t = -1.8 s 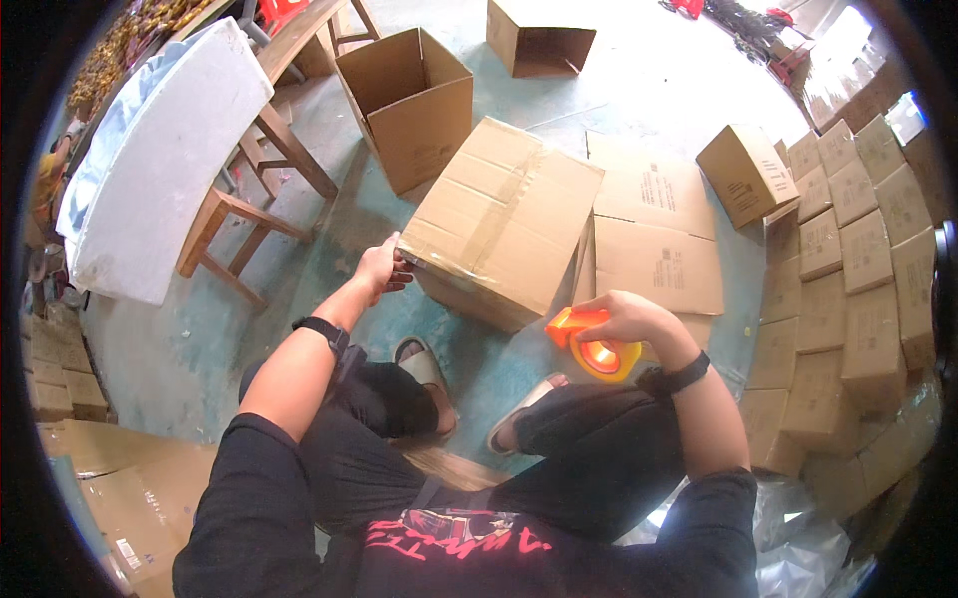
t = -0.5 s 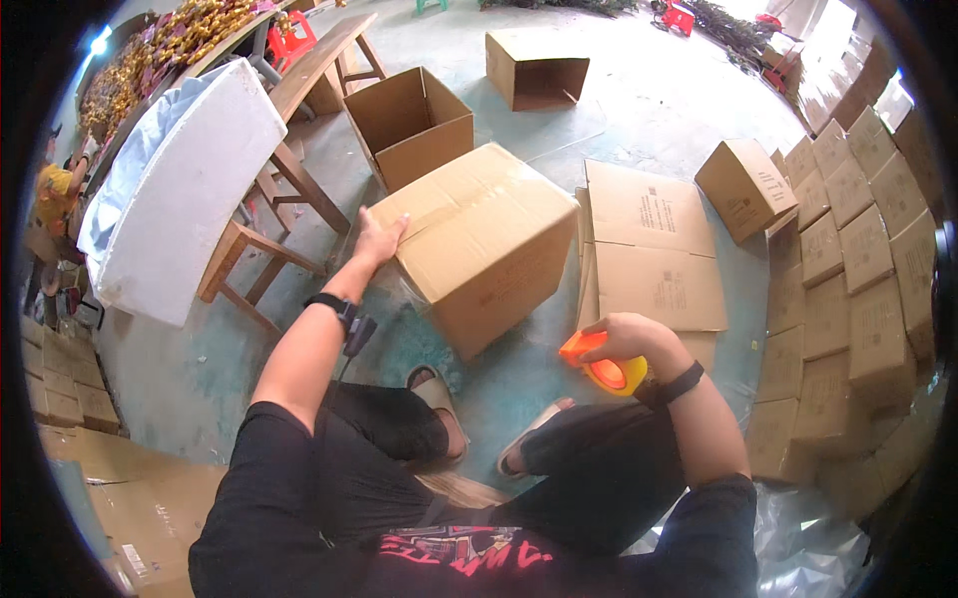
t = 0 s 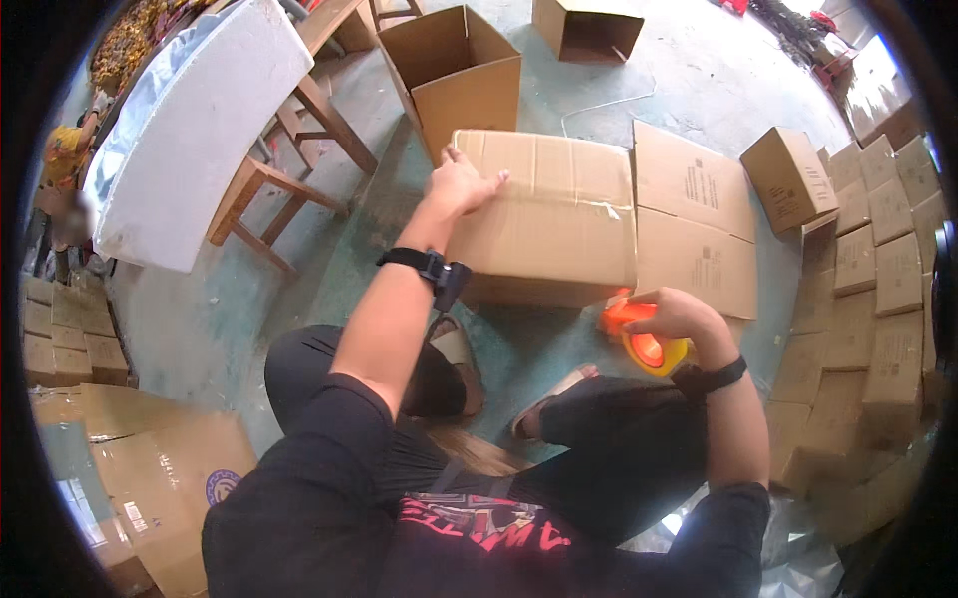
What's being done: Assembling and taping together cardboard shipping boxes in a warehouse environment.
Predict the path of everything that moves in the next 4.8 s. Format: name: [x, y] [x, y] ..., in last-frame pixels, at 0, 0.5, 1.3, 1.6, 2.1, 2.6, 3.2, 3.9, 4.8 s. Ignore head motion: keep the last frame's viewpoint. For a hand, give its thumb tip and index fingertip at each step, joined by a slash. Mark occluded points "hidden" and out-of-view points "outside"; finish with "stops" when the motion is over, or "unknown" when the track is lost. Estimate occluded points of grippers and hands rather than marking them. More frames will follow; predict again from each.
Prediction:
orange tape dispenser: [644, 335] [635, 336] [627, 333] [635, 335] [635, 332] [633, 305] [649, 323] [635, 335] [639, 336]
brown cardboard box: [542, 214] [518, 213] [506, 205] [511, 192] [671, 106] stops
left hand: [496, 178]/[453, 156] [483, 259]/[410, 243] [421, 229]/[414, 219] [371, 216]/[394, 208] [570, 186]/[606, 208] [598, 269]/[601, 278] [623, 284]/[608, 282] [642, 299]/[641, 309] [651, 321]/[637, 330]
right hand: [627, 332]/[633, 307] [620, 331]/[624, 310] [611, 332]/[615, 306] [617, 331]/[616, 306] [616, 330]/[622, 308] [641, 331]/[645, 301] [662, 354]/[664, 320] [652, 363]/[645, 323] [652, 369]/[647, 325]

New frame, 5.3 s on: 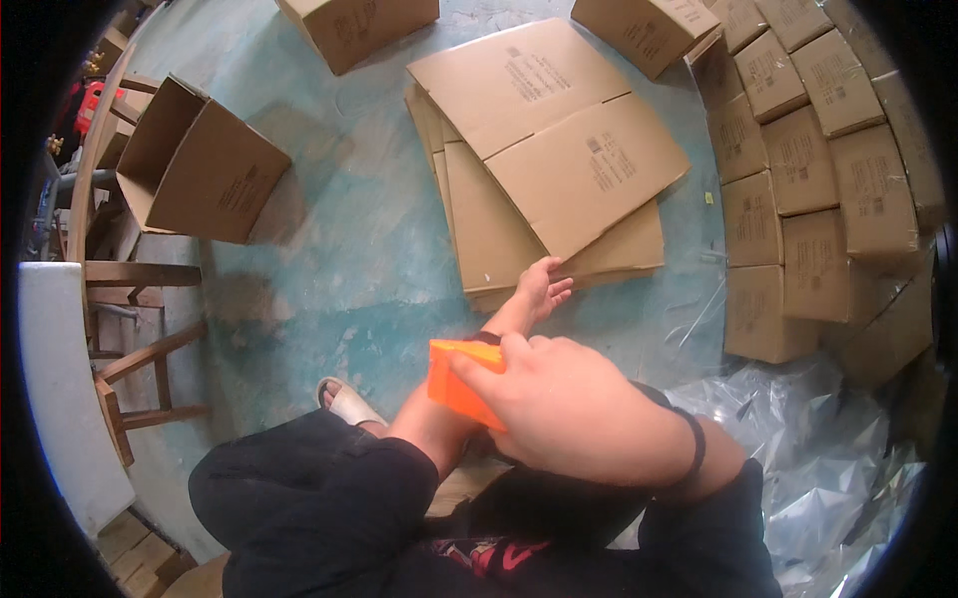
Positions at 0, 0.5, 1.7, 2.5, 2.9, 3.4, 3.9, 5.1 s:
orange tape dispenser: [465, 381] [491, 358] [542, 207] [312, 282] [347, 270] [323, 370] [315, 413] [324, 265]
brown cardboard box: [548, 129] [588, 109] [484, 196] [200, 295] [248, 386] [210, 406] [221, 429] [249, 338]
left hand: [555, 258]/[558, 263] [548, 199]/[545, 208] [382, 298]/[390, 296] [207, 339]/[246, 339] [328, 417]/[313, 332] [267, 404]/[259, 348] [287, 421]/[298, 349] [166, 294]/[166, 298]
right hand: [505, 422]/[475, 362] [511, 399]/[473, 328] [541, 204]/[562, 157] [315, 244]/[308, 219] [374, 253]/[366, 248] [374, 399]/[311, 331] [358, 413]/[316, 387] [345, 245]/[322, 246]

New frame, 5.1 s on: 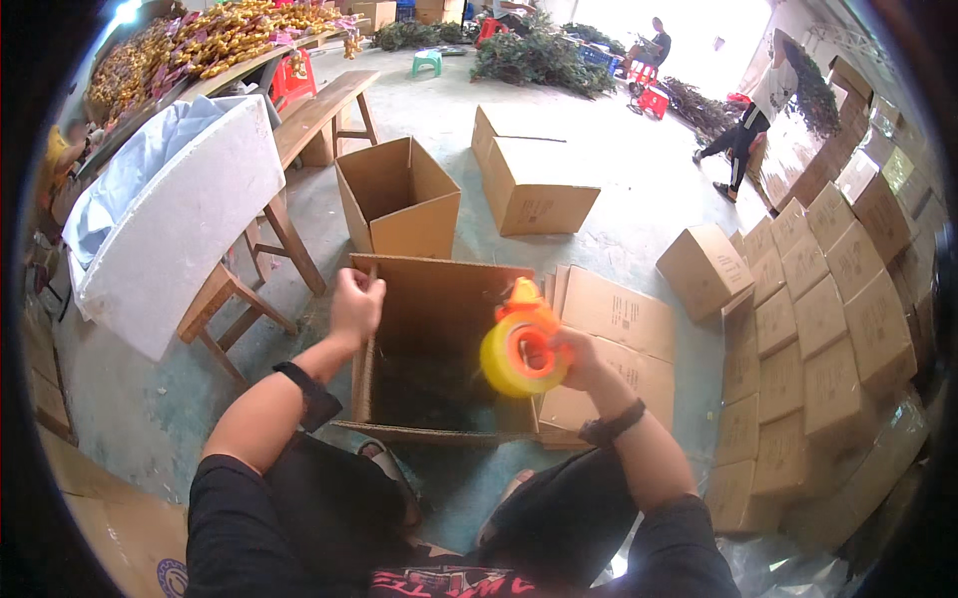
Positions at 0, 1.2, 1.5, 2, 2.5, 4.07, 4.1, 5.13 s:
orange tape dispenser: [525, 342] [543, 284] [554, 309] [549, 361] [491, 343] [457, 351] [458, 351] [447, 359]
brown cardboard box: [445, 351] [469, 350] [466, 358] [470, 371] stops
left hand: [381, 279]/[364, 280] [426, 377]/[408, 320] [427, 363]/[386, 326] [406, 323]/[399, 322] [408, 328]/[398, 333] [416, 317]/[416, 332] [411, 315]/[412, 329] [402, 325]/[396, 348]
right hand: [550, 337]/[527, 332] [558, 308]/[561, 269] [571, 304]/[564, 282] [562, 353]/[546, 341] [510, 360]/[501, 320] [477, 363]/[456, 315] [476, 362]/[453, 314] [471, 374]/[446, 346]

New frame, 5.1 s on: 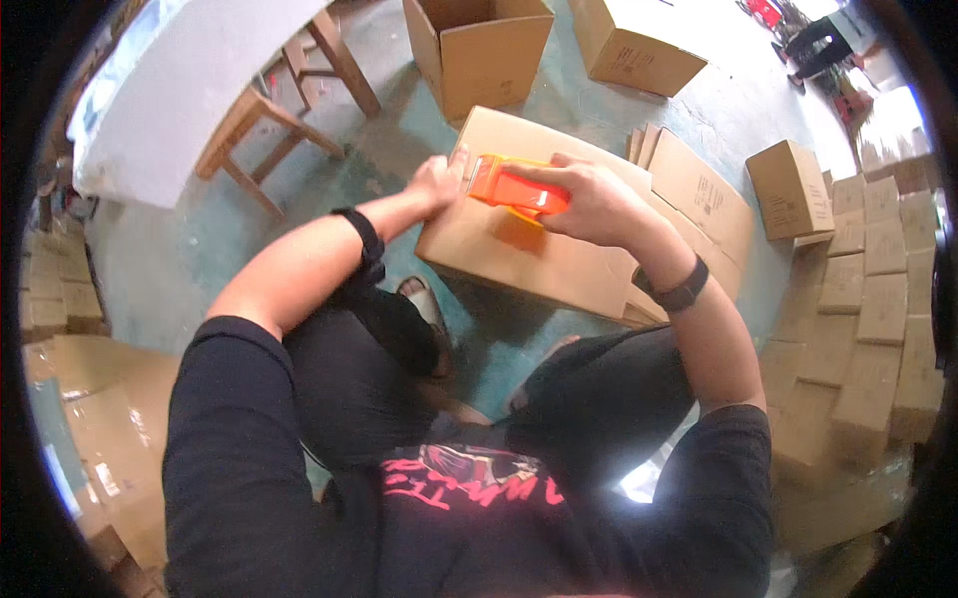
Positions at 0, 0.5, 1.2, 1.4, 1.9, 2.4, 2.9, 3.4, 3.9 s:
orange tape dispenser: [518, 190] [690, 278] [645, 202] [648, 168] [585, 185] [545, 203] stops
brown cardboard box: [531, 217] [534, 207] [505, 167] [473, 130] [525, 135] stops
left hand: [461, 148]/[450, 174] [471, 143]/[451, 165] [445, 133]/[432, 145] [419, 143]/[418, 159] [497, 162]/[500, 196] [497, 163]/[504, 188] [495, 162]/[502, 187] [487, 163]/[494, 183] [492, 170]/[497, 191]
right hand: [543, 214]/[518, 174] [703, 291]/[689, 264] [647, 210]/[648, 177] [654, 180]/[664, 141] [597, 207]/[590, 157] [565, 229]/[543, 177] stops

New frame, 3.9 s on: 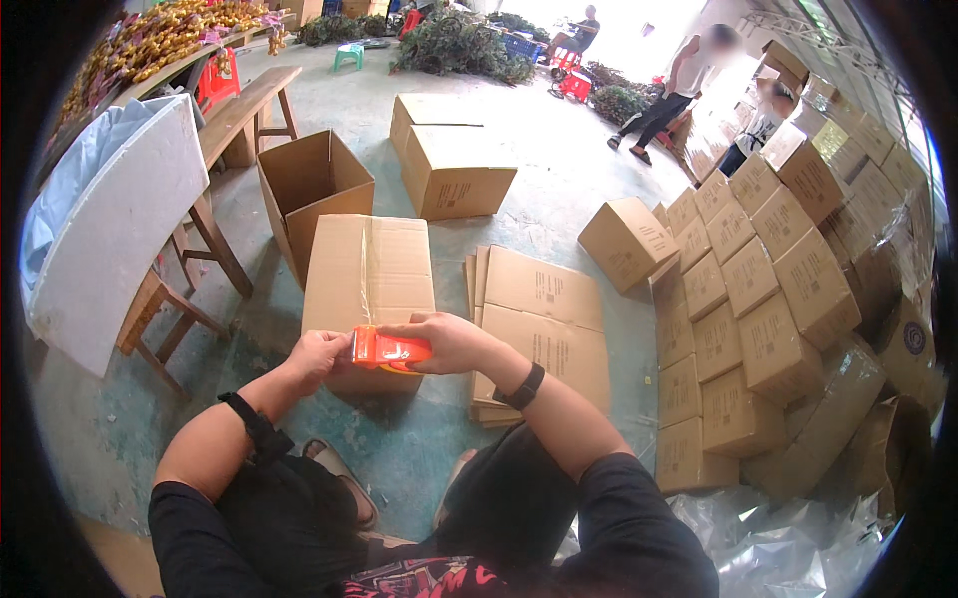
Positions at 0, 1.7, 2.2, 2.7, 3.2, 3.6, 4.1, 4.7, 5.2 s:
orange tape dispenser: [391, 350] [456, 397] [420, 435] [395, 414] [436, 388] [440, 397] [402, 383] [446, 348] [403, 347]
brown cardboard box: [368, 295] [384, 314] [372, 324] [361, 317] [364, 317] [408, 309] [381, 290] [345, 294] [377, 288]
left hand: [349, 332]/[358, 349] [272, 311]/[273, 324] [359, 363]/[299, 348] [315, 319]/[279, 290] [282, 323]/[280, 318] [334, 319]/[308, 291] [377, 324]/[364, 351] [290, 290]/[280, 272] [356, 300]/[342, 283]
right hand: [412, 368]/[381, 330] [426, 396]/[402, 384] [417, 433]/[397, 423] [418, 415]/[381, 396] [443, 385]/[413, 373] [442, 386]/[410, 382] [435, 400]/[389, 362] [459, 368]/[434, 324] [435, 364]/[404, 319]

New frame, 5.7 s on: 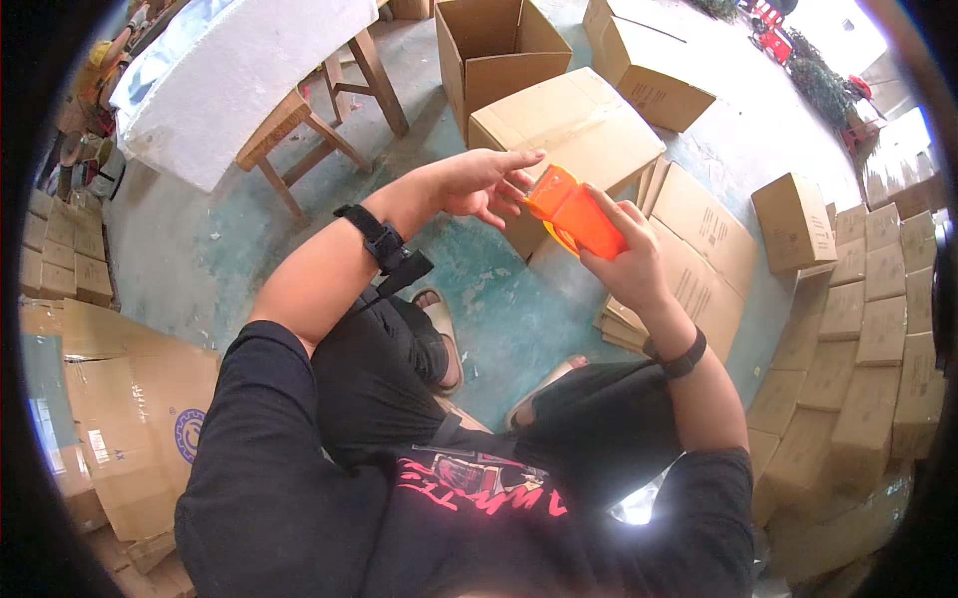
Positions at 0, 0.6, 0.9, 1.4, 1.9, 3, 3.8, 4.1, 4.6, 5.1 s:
orange tape dispenser: [575, 214] [597, 258] [587, 258] [594, 255] [597, 257] [602, 285] [606, 285] [606, 288] [599, 289] [587, 300]
left hand: [534, 157]/[531, 186] [462, 96]/[457, 103] [463, 116]/[445, 123] [511, 110]/[492, 129] [521, 105]/[507, 122] [562, 222]/[523, 160] [548, 212]/[529, 164] [540, 209]/[529, 165] [478, 128]/[451, 120] [491, 118]/[464, 123]
right hand: [587, 248]/[590, 186] [601, 276]/[603, 227] [587, 264]/[584, 230] [597, 286]/[603, 232] [599, 263]/[597, 231] [588, 289]/[590, 258] [588, 294]/[593, 265] [591, 300]/[591, 269] [586, 298]/[586, 267] [577, 311]/[573, 282]

